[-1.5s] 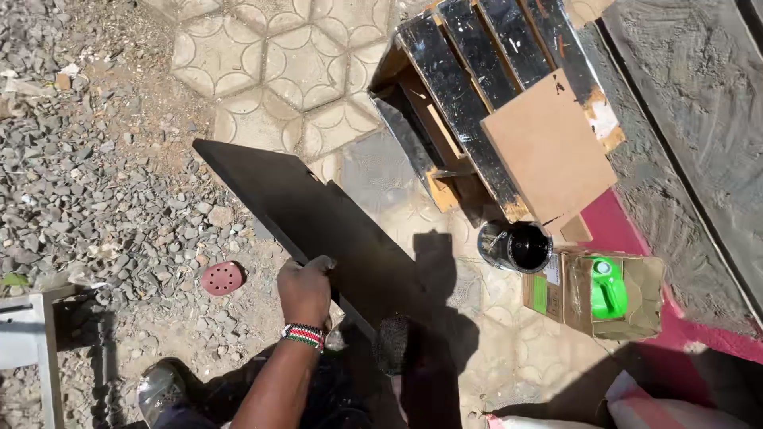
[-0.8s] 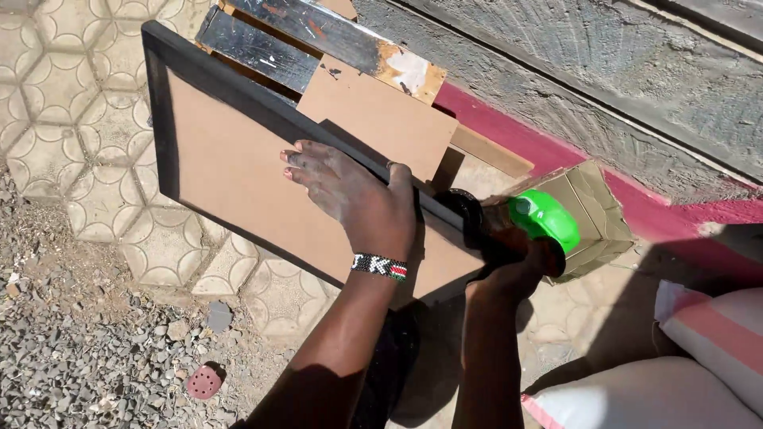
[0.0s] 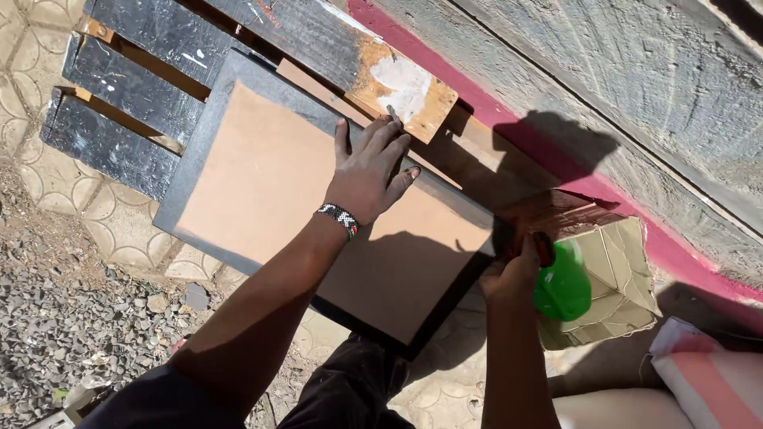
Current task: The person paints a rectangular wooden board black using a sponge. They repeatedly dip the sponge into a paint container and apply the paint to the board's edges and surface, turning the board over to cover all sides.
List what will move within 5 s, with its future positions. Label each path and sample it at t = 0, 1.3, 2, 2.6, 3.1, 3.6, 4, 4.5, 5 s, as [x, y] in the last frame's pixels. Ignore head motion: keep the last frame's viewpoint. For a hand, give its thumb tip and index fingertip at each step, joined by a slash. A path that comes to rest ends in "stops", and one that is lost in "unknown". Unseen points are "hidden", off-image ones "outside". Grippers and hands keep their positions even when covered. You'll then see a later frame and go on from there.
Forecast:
black-edged rectangular wooden board: [328, 203] [326, 202] [256, 155] [253, 145] [303, 175] [361, 203] stops
orange sponge with black paint: [534, 248] [488, 278] [441, 192] [453, 264] [457, 286] [451, 235] [454, 236] [444, 244] [434, 265]
left hand: [417, 171]/[408, 139] [459, 210]/[468, 201] [382, 103]/[383, 88] [444, 157]/[447, 98] [465, 210]/[473, 186] [432, 277]/[427, 261] [427, 275]/[417, 265] [423, 268]/[415, 262] [417, 263]/[411, 258]
right hand: [528, 201]/[507, 209] [473, 258]/[449, 273] [424, 180]/[412, 192] [462, 275]/[468, 268] [463, 287]/[462, 278] [454, 238]/[450, 236] [452, 248]/[452, 248] [437, 242]/[439, 240] [439, 249]/[437, 253]

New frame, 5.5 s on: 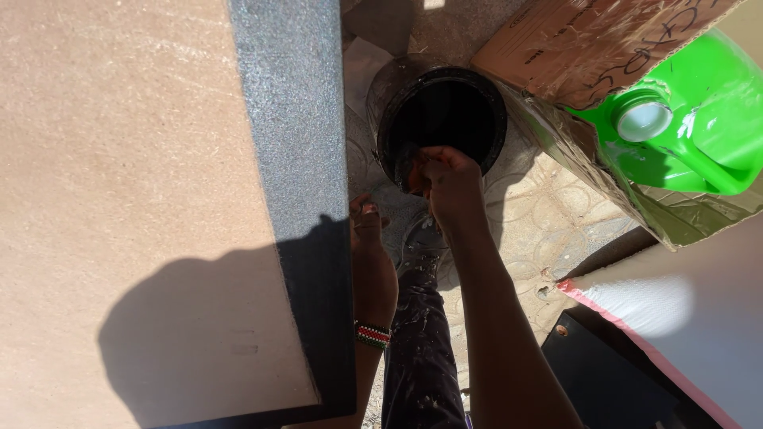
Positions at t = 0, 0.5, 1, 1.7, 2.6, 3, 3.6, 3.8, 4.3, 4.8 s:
black-edged rectangular wooden board: [143, 209] [143, 209] [143, 209] [143, 209] outside outside outside outside outside outside
orange sponge with black paint: [412, 168] [427, 176] [435, 169] [475, 215] [354, 264] [355, 360] outside [350, 102] [359, 247] [322, 142]
left hand: [373, 210]/[378, 199] [368, 206]/[374, 196] [371, 219]/[378, 202] [399, 235]/[419, 264] [100, 124]/outside [149, 114]/outside [156, 104]/outside [165, 100]/outside [144, 112]/outside [129, 81]/outside
right hand: [425, 161]/[417, 150] [437, 179]/[436, 163] [438, 165]/[437, 155] [488, 217]/[481, 206] [363, 274]/[361, 254] [357, 377]/[359, 370] outside [352, 101]/[371, 87] [368, 249]/[372, 243] [354, 171]/[350, 145]

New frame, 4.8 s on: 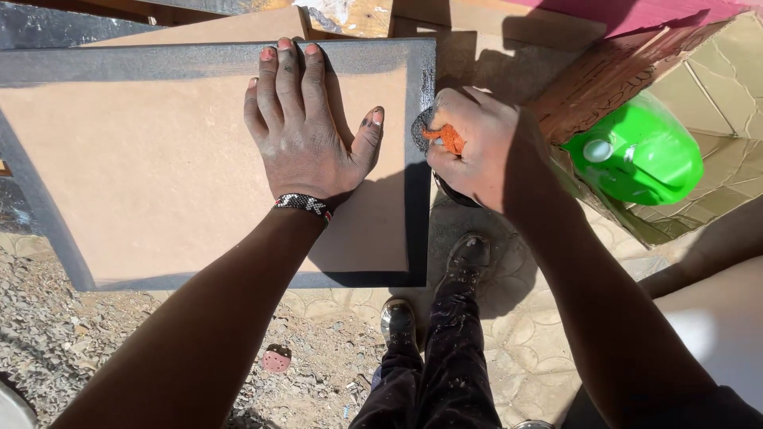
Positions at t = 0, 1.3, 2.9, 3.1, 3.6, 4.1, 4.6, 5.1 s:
black-edged rectangular wooden board: [227, 167] [217, 170] [213, 171] [214, 168] [217, 171] [216, 167] [213, 168] [212, 178]
orange sponge with black paint: [434, 132] [465, 192] [436, 180] [447, 20] [451, 67] [427, 176] [435, 273] [428, 20]
left hand: [377, 109]/[310, 49] [370, 111]/[302, 52] [371, 111]/[302, 49] [370, 112]/[302, 51] [373, 114]/[303, 51] [373, 116]/[294, 55] [374, 116]/[298, 59] [377, 118]/[302, 56]
right hand: [443, 145]/[445, 132] [475, 182]/[463, 173] [449, 164]/[446, 170] [465, 28]/[461, 32] [460, 55]/[436, 39] [420, 149]/[415, 152] [437, 264]/[437, 272] [447, 12]/[461, 2]

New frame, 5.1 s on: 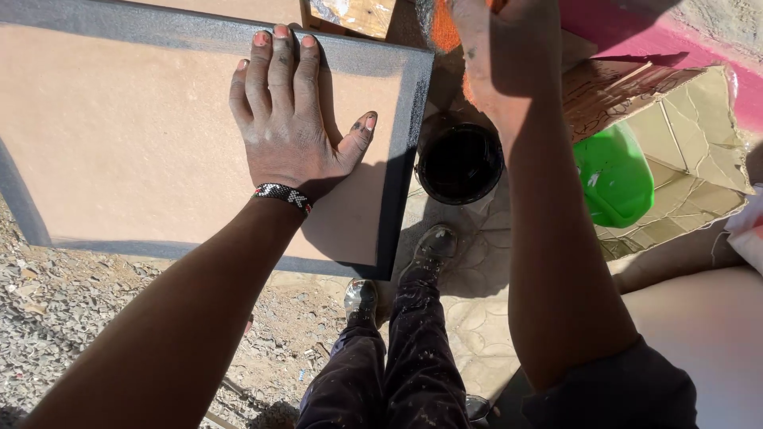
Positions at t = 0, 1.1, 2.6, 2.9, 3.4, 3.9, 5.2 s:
black-edged rectangular wooden board: [197, 143] [193, 140] [290, 129] [278, 141] stops
orange sponge with black paint: [439, 21] [408, 302] [432, 126] [461, 177] [460, 165] [465, 160] [443, 193]
left hand: [375, 113]/[308, 38] [368, 111]/[303, 35] [196, 74]/[116, 57] [333, 218]/[315, 186] [449, 226]/[430, 204] [447, 218]/[429, 202] [432, 228]/[416, 209]
right hand: [458, 17]/[474, 11] [400, 324]/[417, 302] [412, 140]/[419, 125] [447, 193]/[472, 168] [461, 158]/[460, 168] [467, 161]/[464, 169] [454, 180]/[451, 188]

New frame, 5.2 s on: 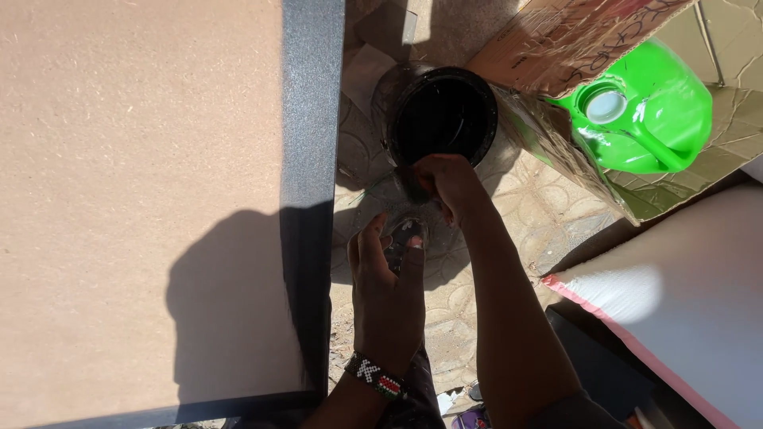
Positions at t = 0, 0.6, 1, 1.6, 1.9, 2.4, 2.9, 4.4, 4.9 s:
black-edged rectangular wooden board: [137, 191] [137, 191] [5, 112] outside outside [28, 111] [76, 147] [70, 118] [104, 131]
orange sponge with black paint: [415, 181] [382, 248] [326, 344] [328, 186] [353, 384] [323, 277] outside [370, 68] outside
left hand: [416, 243]/[386, 216] [290, 283]/[285, 238] [249, 164]/[103, 20] [266, 132]/[103, 60] [247, 119]/[80, 26] [230, 116]/outside [270, 129]/outside [285, 140]/outside [300, 143]/[183, 1]
right hand: [425, 161]/[424, 172] [407, 243]/[402, 211] [320, 351]/[328, 344] [335, 201]/[345, 198] [349, 390]/[354, 379] [336, 286]/[331, 281] outside [391, 79]/[391, 63] outside

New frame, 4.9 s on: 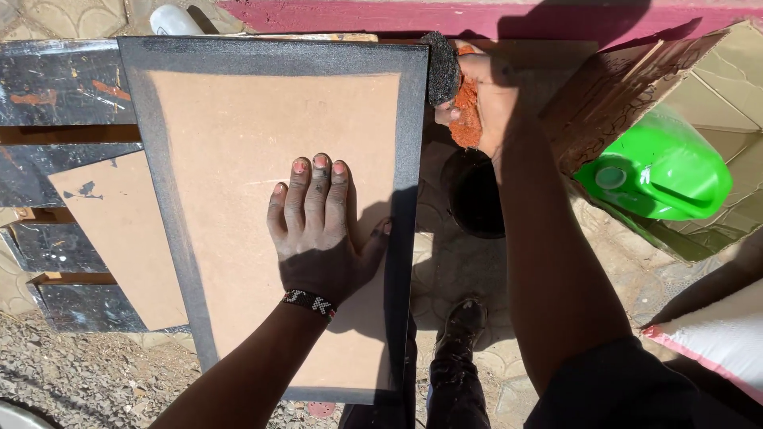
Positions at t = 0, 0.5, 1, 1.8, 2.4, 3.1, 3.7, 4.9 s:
black-edged rectangular wooden board: [286, 220] [270, 196] [271, 193] [298, 206] [296, 218] [341, 184] [310, 218] [211, 218]
orange sponge with black paint: [448, 76] [421, 223] [409, 344] [460, 57] outside [410, 403] [445, 409] [528, 337]
left hand: [388, 221]/[338, 167] [384, 225]/[332, 167] [386, 224]/[335, 167] [380, 221]/[342, 166] [383, 223]/[343, 172] [215, 327]/[216, 341] [251, 354]/[262, 405] [433, 324]/[438, 309]
right hand: [454, 72]/[455, 70] [420, 199]/[410, 200] [391, 331]/[382, 336] [472, 74]/[484, 61] outside [412, 405]/[417, 390] [455, 416]/[463, 395] [533, 335]/[536, 316]

